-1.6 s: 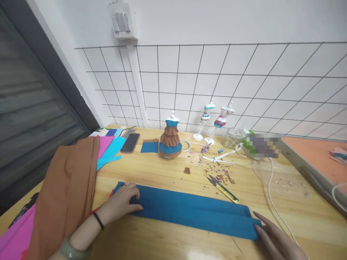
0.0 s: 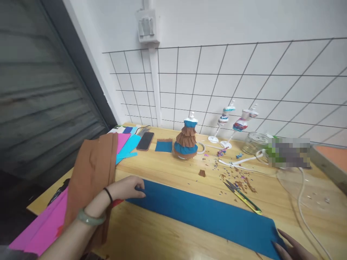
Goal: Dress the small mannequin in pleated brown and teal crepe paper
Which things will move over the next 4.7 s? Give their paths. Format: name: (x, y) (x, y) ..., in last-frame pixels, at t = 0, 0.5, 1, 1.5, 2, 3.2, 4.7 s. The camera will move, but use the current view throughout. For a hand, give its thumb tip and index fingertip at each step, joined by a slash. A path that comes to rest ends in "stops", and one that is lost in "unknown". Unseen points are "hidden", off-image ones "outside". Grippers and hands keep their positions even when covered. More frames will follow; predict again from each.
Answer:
long teal crepe paper strip: (195, 212) (199, 211) (194, 211) (190, 210) (188, 210) (193, 213) (198, 215)
left hand: (144, 196)/(141, 194) (137, 196)/(138, 193) (135, 200)/(138, 193) (133, 199)/(137, 192) (131, 198)/(139, 187) (166, 215)/(165, 197) (157, 215)/(154, 202)

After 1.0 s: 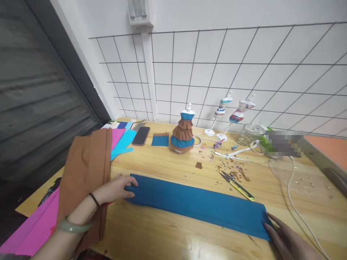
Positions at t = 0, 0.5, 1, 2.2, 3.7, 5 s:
left hand: (133, 194)/(136, 187) (131, 194)/(135, 187) (130, 192)/(137, 181) (165, 207)/(164, 190) (156, 207)/(153, 195) (127, 196)/(126, 194)
right hand: (267, 229)/(265, 218) (265, 228)/(263, 218) (267, 233)/(264, 218) (196, 239)/(194, 215) (198, 239)/(193, 217) (198, 240)/(193, 218)

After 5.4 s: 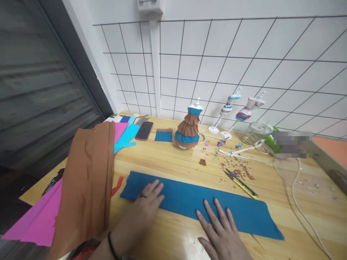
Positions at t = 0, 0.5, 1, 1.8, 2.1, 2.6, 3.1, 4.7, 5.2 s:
long teal crepe paper strip: (195, 201) (189, 199) (186, 198) (187, 198) (186, 197) (183, 197) (185, 198) (198, 204) (201, 205)
left hand: (146, 199)/(157, 192) (180, 242)/(187, 210) (179, 237)/(187, 210) (180, 235)/(188, 209) (180, 234)/(188, 209) (178, 232)/(187, 210) (175, 234)/(186, 215) (181, 229)/(174, 196) (150, 208)/(134, 188)
right hand: (202, 234)/(197, 212) (235, 215)/(231, 203) (261, 221)/(261, 218) (274, 221)/(266, 212) (277, 226)/(269, 212) (277, 231)/(269, 217) (265, 234)/(256, 219) (204, 240)/(210, 214) unknown

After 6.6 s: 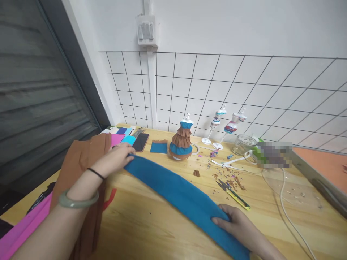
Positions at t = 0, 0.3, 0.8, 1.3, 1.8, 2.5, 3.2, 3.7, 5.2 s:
long teal crepe paper strip: (182, 194) (175, 185) (170, 179) (172, 179) (170, 178) (169, 180) stops
yellow and black thread snips: (234, 195) (234, 195) (230, 191) (239, 194) (242, 233) (228, 236) (221, 208) (248, 217) hidden
left hand: (134, 155)/(135, 156) (150, 159)/(153, 153) (187, 209)/(187, 196) (201, 230)/(196, 208) (197, 230)/(197, 210) (206, 218)/(204, 218) (206, 217)/(204, 217) (200, 232)/(200, 212) (200, 231)/(196, 223)
right hand: (212, 219)/(216, 224) (198, 198)/(197, 196) (234, 199)/(233, 195) (252, 209)/(244, 196) (243, 237)/(243, 228) (233, 243)/(226, 232) (205, 207)/(206, 214) (244, 217)/(249, 205) unknown

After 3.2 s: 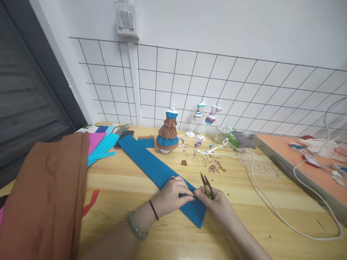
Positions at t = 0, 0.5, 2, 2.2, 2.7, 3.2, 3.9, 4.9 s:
yellow and black thread snips: (208, 188) (230, 193) hidden (203, 235) (204, 233) (202, 234) (202, 233) (197, 229)
left hand: (195, 200)/(194, 200) (192, 216)/(190, 198) (191, 214)/(187, 209) (191, 210)/(188, 205) stops
right hand: (194, 190)/(195, 198) (227, 193)/(230, 184) unknown

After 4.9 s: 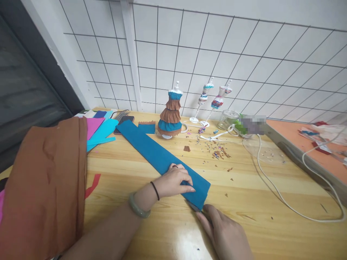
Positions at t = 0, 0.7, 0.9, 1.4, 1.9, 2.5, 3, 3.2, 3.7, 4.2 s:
yellow and black thread snips: (200, 211) (196, 208) (195, 207) (193, 206) (193, 204) (194, 205) (193, 203) stops
right hand: (201, 214)/(204, 216) (197, 211)/(203, 217) (196, 210)/(202, 213) (194, 209)/(202, 215) (193, 208)/(201, 214) (193, 209)/(202, 215) (192, 207)/(200, 211) (192, 207)/(200, 210) (189, 206)/(196, 206) (190, 206)/(197, 208)

